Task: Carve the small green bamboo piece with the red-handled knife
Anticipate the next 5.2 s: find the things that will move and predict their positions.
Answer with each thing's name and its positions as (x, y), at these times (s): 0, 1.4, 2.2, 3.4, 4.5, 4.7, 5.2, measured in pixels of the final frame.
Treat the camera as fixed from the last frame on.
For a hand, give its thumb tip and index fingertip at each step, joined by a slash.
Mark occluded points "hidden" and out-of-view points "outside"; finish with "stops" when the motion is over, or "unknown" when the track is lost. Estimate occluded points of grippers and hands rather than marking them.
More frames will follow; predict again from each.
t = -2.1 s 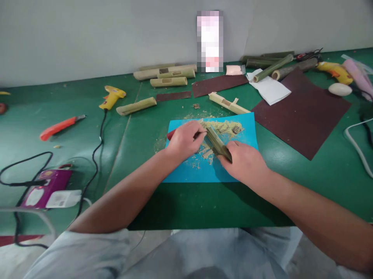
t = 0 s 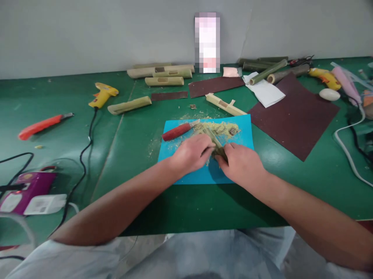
small folded brown sandpaper piece: (206, 150) (196, 134) (198, 134) (206, 148) (207, 152) (210, 155) (210, 155)
left hand: (211, 143)/(210, 147) (203, 132)/(202, 135) (206, 133)/(206, 136) (212, 141)/(211, 145) (211, 144)/(211, 147) (213, 144)/(212, 148) (213, 145)/(212, 150)

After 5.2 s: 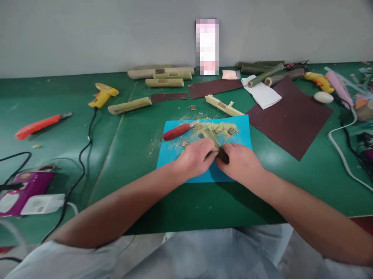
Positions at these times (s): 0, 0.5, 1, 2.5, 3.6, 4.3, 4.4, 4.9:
small folded brown sandpaper piece: (209, 155) (208, 150) (207, 149) (211, 156) (208, 135) (200, 134) stops
left hand: (213, 145)/(212, 150) (214, 146)/(212, 150) (213, 146)/(212, 150) (216, 148)/(215, 154) (210, 136)/(207, 137) (199, 134)/(196, 132) (199, 132)/(195, 131) (203, 133)/(203, 127)

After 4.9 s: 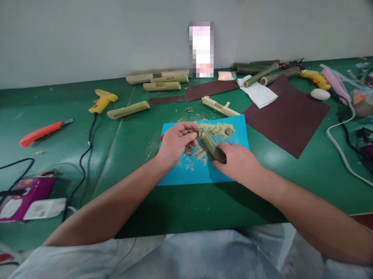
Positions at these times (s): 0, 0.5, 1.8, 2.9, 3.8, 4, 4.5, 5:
small folded brown sandpaper piece: (196, 133) (193, 140) (198, 144) (197, 144) (200, 150) (199, 148) (215, 155) (217, 155)
left hand: (198, 135)/(199, 128) (201, 140)/(201, 139) (205, 142)/(207, 137) (205, 144)/(207, 138) (209, 150)/(212, 145) (208, 147)/(211, 144) (216, 152)/(216, 152) (217, 154)/(217, 154)

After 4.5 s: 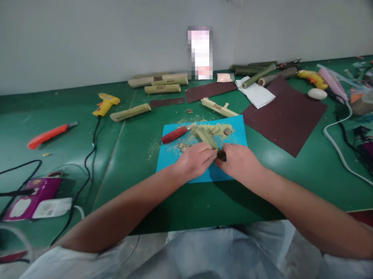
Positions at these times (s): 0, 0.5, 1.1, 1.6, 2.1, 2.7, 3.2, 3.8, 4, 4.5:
small folded brown sandpaper piece: (214, 154) (217, 154) (199, 145) (206, 152) (197, 144) (196, 143) (191, 137) (192, 140) stops
left hand: (216, 152)/(216, 152) (216, 153)/(217, 153) (206, 141)/(209, 141) (213, 149)/(211, 153) (211, 146)/(209, 151) (209, 144)/(206, 150) (202, 136)/(202, 140) (200, 138)/(200, 142) (199, 138)/(198, 142) (199, 139)/(197, 145)

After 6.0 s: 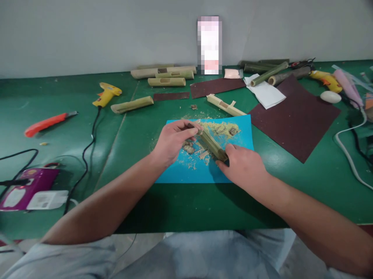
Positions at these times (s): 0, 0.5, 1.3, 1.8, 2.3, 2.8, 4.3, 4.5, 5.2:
small folded brown sandpaper piece: (191, 126) (196, 128) (198, 133) (204, 138) (200, 127) (205, 134) (218, 147) (220, 149) (222, 157)
left hand: (198, 130)/(199, 130) (199, 127)/(203, 129) (199, 137)/(204, 132) (202, 138)/(204, 139) (202, 135)/(202, 139) (211, 148)/(209, 152) (218, 157)/(219, 158) stops

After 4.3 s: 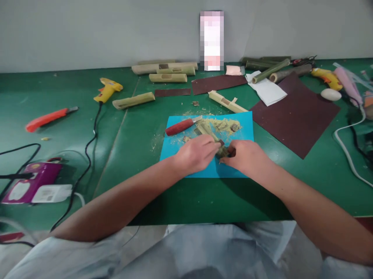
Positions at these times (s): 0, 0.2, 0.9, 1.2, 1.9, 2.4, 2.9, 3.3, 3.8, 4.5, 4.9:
small folded brown sandpaper piece: (221, 143) (223, 145) (225, 153) (224, 149) (214, 134) (224, 140) (223, 139) (227, 150) (227, 150) (207, 122) (211, 126)
left hand: (220, 153)/(221, 154) (222, 154)/(222, 155) (220, 152)/(219, 153) (220, 153)/(222, 152) (212, 136)/(216, 133) (222, 150)/(225, 149) (221, 149)/(225, 148) (222, 151)/(225, 151) (223, 151)/(226, 151) (206, 126)/(209, 125) (214, 137)/(217, 136)
right hand: (224, 159)/(230, 157) (224, 157)/(229, 156) (224, 157)/(229, 156) (223, 156)/(229, 156) (223, 152)/(231, 151) (226, 151)/(231, 152) stops

